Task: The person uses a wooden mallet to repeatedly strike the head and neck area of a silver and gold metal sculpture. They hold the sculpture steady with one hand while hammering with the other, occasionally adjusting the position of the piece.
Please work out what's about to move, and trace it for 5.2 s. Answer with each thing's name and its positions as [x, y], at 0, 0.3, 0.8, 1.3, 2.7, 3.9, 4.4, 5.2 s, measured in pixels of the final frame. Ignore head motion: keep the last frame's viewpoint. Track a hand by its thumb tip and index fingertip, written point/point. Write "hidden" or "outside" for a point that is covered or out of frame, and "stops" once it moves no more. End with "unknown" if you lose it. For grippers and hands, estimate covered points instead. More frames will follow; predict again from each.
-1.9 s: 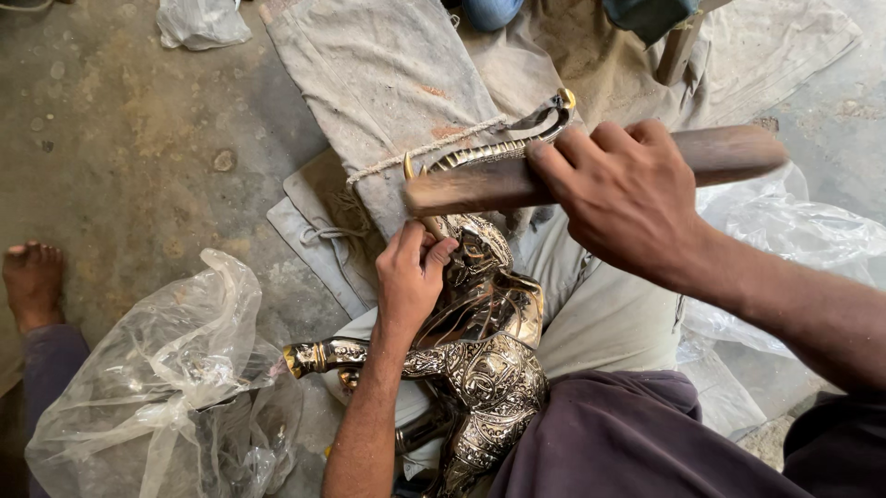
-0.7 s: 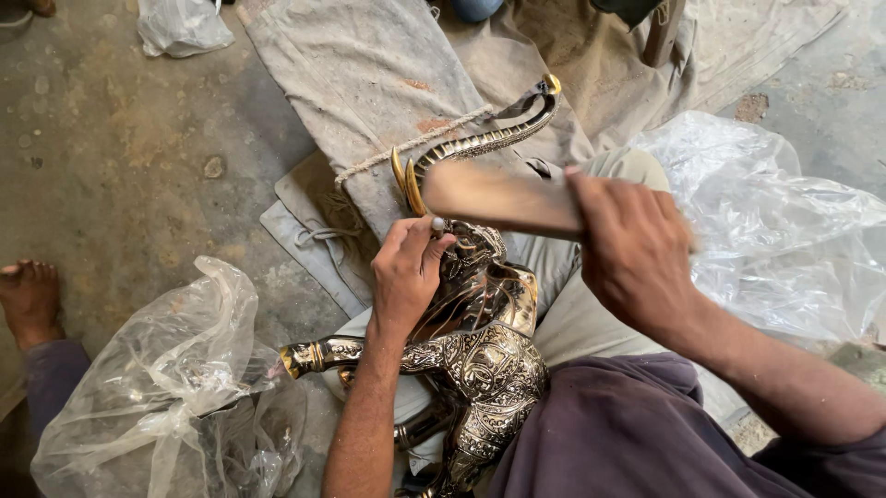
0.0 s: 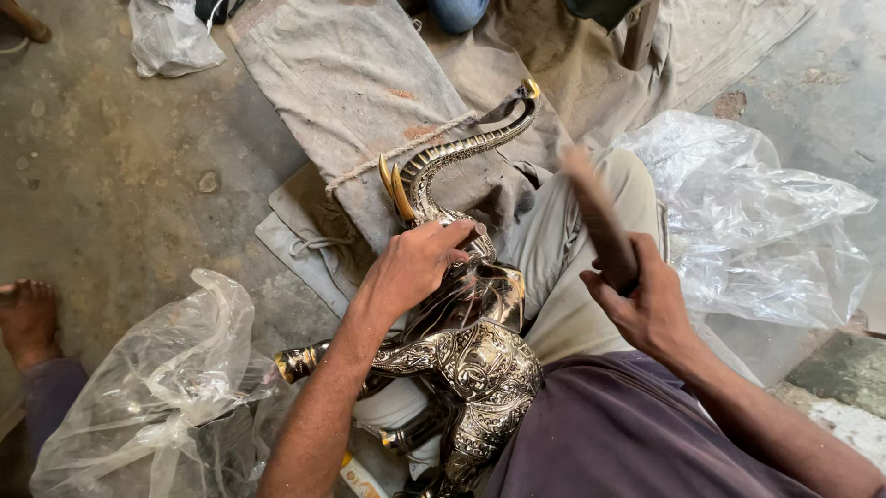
wooden mallet stick: [606, 232] [597, 254] [570, 251] [616, 250] [425, 168] [555, 239] [598, 222] [595, 230]
small metal chisel: [471, 235] [467, 241] [470, 243] [464, 240] [378, 239] [465, 244] [468, 244] [425, 239]
silver and gold elephant sculpture: [468, 325] [465, 326] [464, 327] [460, 325] [433, 325] [454, 324] [455, 322] [463, 321]
left hand: [447, 253]/[470, 228] [447, 257]/[472, 238] [447, 253]/[467, 239] [454, 259]/[464, 237] [400, 235]/[388, 234] [443, 253]/[465, 231] [442, 255]/[469, 235] [435, 246]/[429, 227]
right hand: [586, 280]/[615, 246] [580, 283]/[604, 257] [580, 273]/[593, 243] [575, 279]/[598, 247] [467, 175]/[430, 142] [552, 273]/[569, 253] [559, 274]/[580, 253] [575, 263]/[604, 239]

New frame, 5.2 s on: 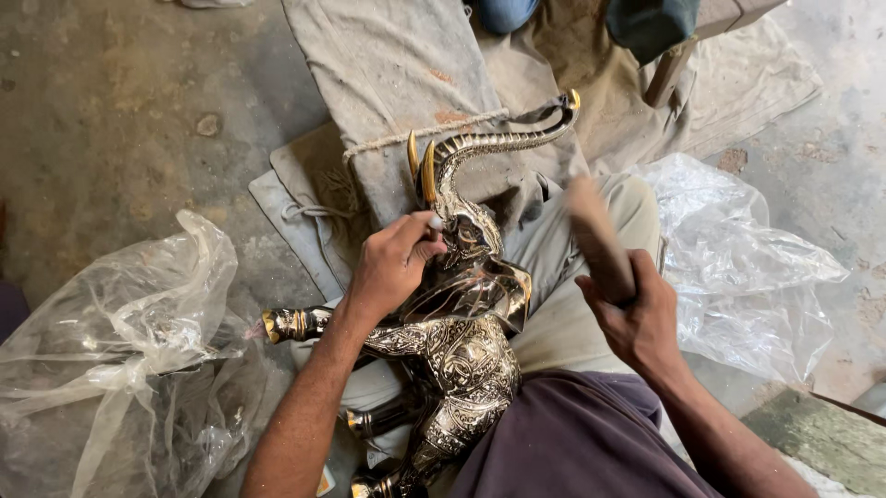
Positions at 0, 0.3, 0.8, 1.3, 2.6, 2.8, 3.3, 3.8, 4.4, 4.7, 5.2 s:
wooden mallet stick: [604, 249] [599, 223] [576, 222] [574, 201] [482, 172] [483, 179] [550, 191] [556, 168] [588, 186] [595, 194] [597, 230]
small metal chisel: [435, 228] [453, 219] [448, 222] [452, 222] [399, 232] [402, 231] [404, 236] [443, 232] [441, 232] [441, 238] [421, 222]
silver and gold elephant sculpture: [460, 318] [456, 317] [456, 318] [450, 314] [427, 318] [425, 317] [426, 320] [442, 322] [451, 322] [457, 325] [464, 325]
left hand: [443, 238]/[442, 217] [460, 239]/[450, 204] [454, 235]/[453, 210] [442, 237]/[452, 212] [419, 236]/[403, 233] [420, 235]/[407, 240] [424, 237]/[412, 232] [457, 249]/[445, 228] [458, 249]/[443, 234] [458, 250]/[447, 235] [448, 232]/[433, 215]
right hand: [579, 278]/[610, 259] [587, 277]/[616, 231] [592, 233]/[582, 195] [587, 238]/[591, 197] [530, 182]/[509, 148] [515, 170]/[497, 154] [547, 202]/[529, 173] [595, 197]/[584, 159] [588, 190]/[578, 169] [580, 191]/[574, 173] [611, 237]/[603, 211]

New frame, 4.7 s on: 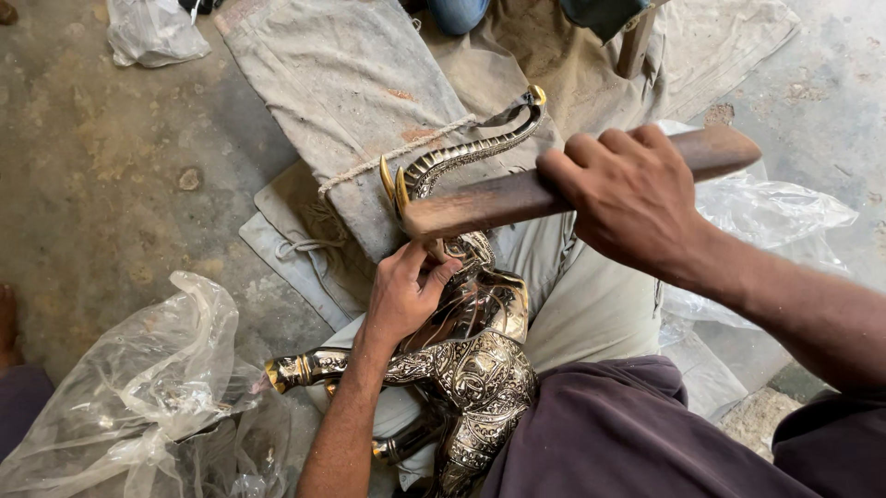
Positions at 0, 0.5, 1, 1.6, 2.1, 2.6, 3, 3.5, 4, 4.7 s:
wooden mallet stick: [581, 184] [591, 219] [613, 189] [583, 166] [591, 135] [578, 140] [613, 166] [585, 160] [570, 154] [618, 170]
small metal chisel: [438, 252] [415, 240] [465, 205] [465, 201] [458, 203] [455, 211] [457, 216] [448, 214] [454, 219] [444, 226]
silver and gold elephant sculpture: [468, 335] [471, 334] [479, 330] stops
left hand: [457, 261]/[443, 248] [443, 245]/[427, 231] [473, 223]/[463, 190] [476, 221]/[458, 200] [472, 221]/[450, 210] [473, 226]/[448, 216] [473, 229]/[452, 217] [471, 227]/[447, 223] [473, 233]/[450, 229] [466, 234]/[449, 231]
right hand: [566, 183]/[556, 167] [607, 223]/[594, 199] [630, 225]/[629, 176] [613, 200]/[607, 168] [605, 188]/[599, 158] [608, 179]/[594, 149] [602, 168]/[591, 148] [595, 160]/[587, 144] [590, 158]/[578, 139] [602, 167]/[585, 145]

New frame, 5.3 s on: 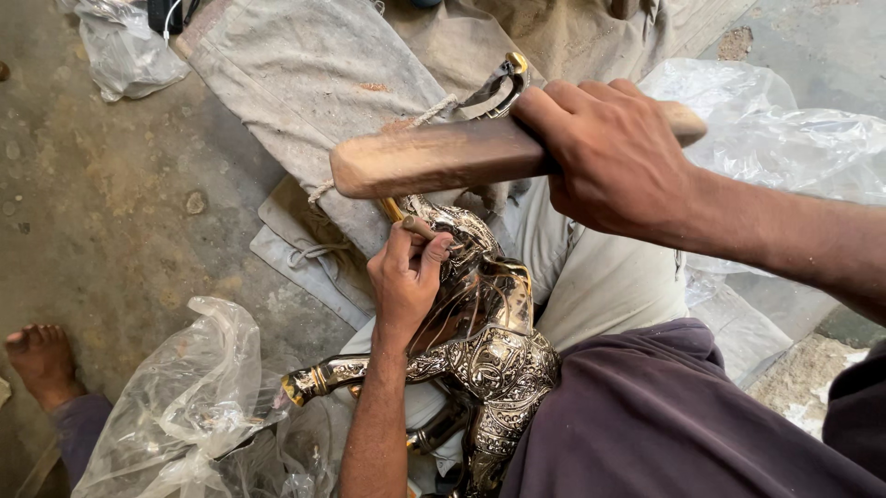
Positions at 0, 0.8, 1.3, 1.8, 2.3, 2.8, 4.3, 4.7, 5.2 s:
wooden mallet stick: [515, 148] [590, 134] [485, 149] [479, 150] [578, 174] [639, 195] [608, 184] [610, 182] [600, 151]
small metal chisel: [422, 230] [423, 240] [426, 236] [426, 235] [397, 242] hidden [474, 208] stops
silver and gold elephant sculpture: [485, 325] [481, 327] [483, 324] [483, 323] [477, 329] [455, 334] [474, 331] [479, 326] [482, 327]
left hand: [447, 236]/[433, 235] [448, 240]/[434, 235] [449, 241]/[436, 234] [451, 239]/[440, 235] [427, 235]/[397, 212] outside [481, 222]/[465, 205] [482, 222]/[470, 195] [480, 222]/[472, 198]
right hand: [553, 149]/[535, 122] [531, 140]/[530, 118] [520, 149]/[515, 121] [521, 144]/[511, 122] [597, 177]/[577, 151] [645, 240]/[645, 204] [631, 201]/[605, 159] [633, 197]/[615, 150] [627, 190]/[619, 135]

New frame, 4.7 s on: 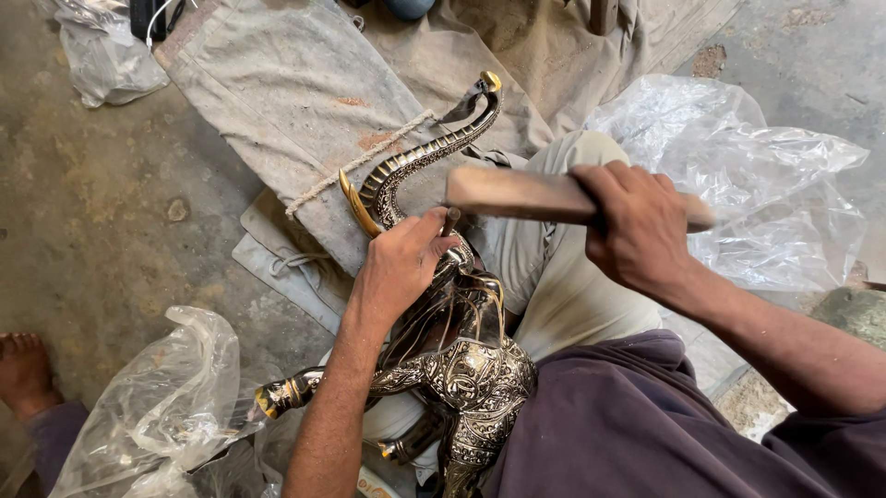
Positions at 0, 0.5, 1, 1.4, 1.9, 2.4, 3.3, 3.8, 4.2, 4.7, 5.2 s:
wooden mallet stick: [579, 201] [567, 172] [584, 190] [580, 180] [571, 170] [600, 169] [587, 142] [515, 148] [542, 146] [502, 142] [554, 151]
small metal chisel: [448, 224] [449, 226] [447, 227] [443, 228] [440, 225] [433, 229] [419, 223] [416, 218] stops
left hand: [456, 239]/[444, 214] [454, 240]/[446, 217] [450, 240]/[444, 220] [450, 238]/[441, 221] [454, 236]/[439, 219] [452, 236]/[431, 227] [441, 232]/[414, 231] [438, 231]/[412, 230] stops
right hand: [601, 215]/[582, 171] [593, 209]/[584, 157] [605, 199]/[586, 164] [604, 188]/[584, 152] [592, 183]/[576, 146] [589, 166]/[578, 157] [568, 150]/[560, 134] [542, 155]/[521, 120] [549, 147]/[523, 125] [537, 147]/[521, 117] [543, 150]/[528, 132]

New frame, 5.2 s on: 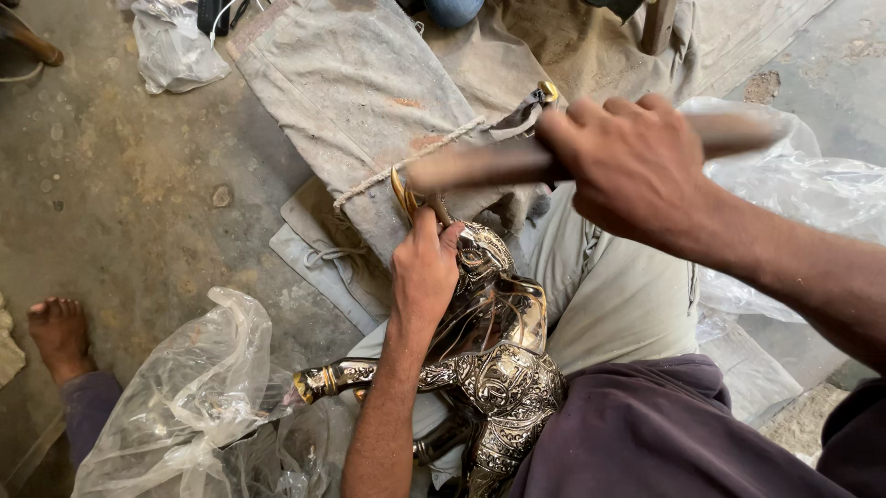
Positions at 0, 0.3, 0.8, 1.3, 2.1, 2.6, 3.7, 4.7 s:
wooden mallet stick: [592, 154] [564, 149] [655, 176] [646, 204] [563, 153] [554, 135] [561, 154] [584, 260]
small metal chisel: [442, 212] [441, 209] [360, 241] [449, 231] [443, 226] [449, 227] [435, 235] [547, 236]
left hand: [462, 224]/[438, 220] [461, 224]/[438, 220] [380, 238]/[367, 232] [468, 236]/[448, 217] [466, 237]/[442, 234] [468, 238]/[442, 224] [460, 244]/[441, 240] [527, 233]/[553, 230]
right hand: [581, 151]/[568, 133] [565, 150]/[555, 125] [649, 222]/[667, 186] [645, 249]/[661, 205] [578, 153]/[565, 130] [595, 167]/[579, 129] [555, 149]/[542, 135] [568, 312]/[603, 262]

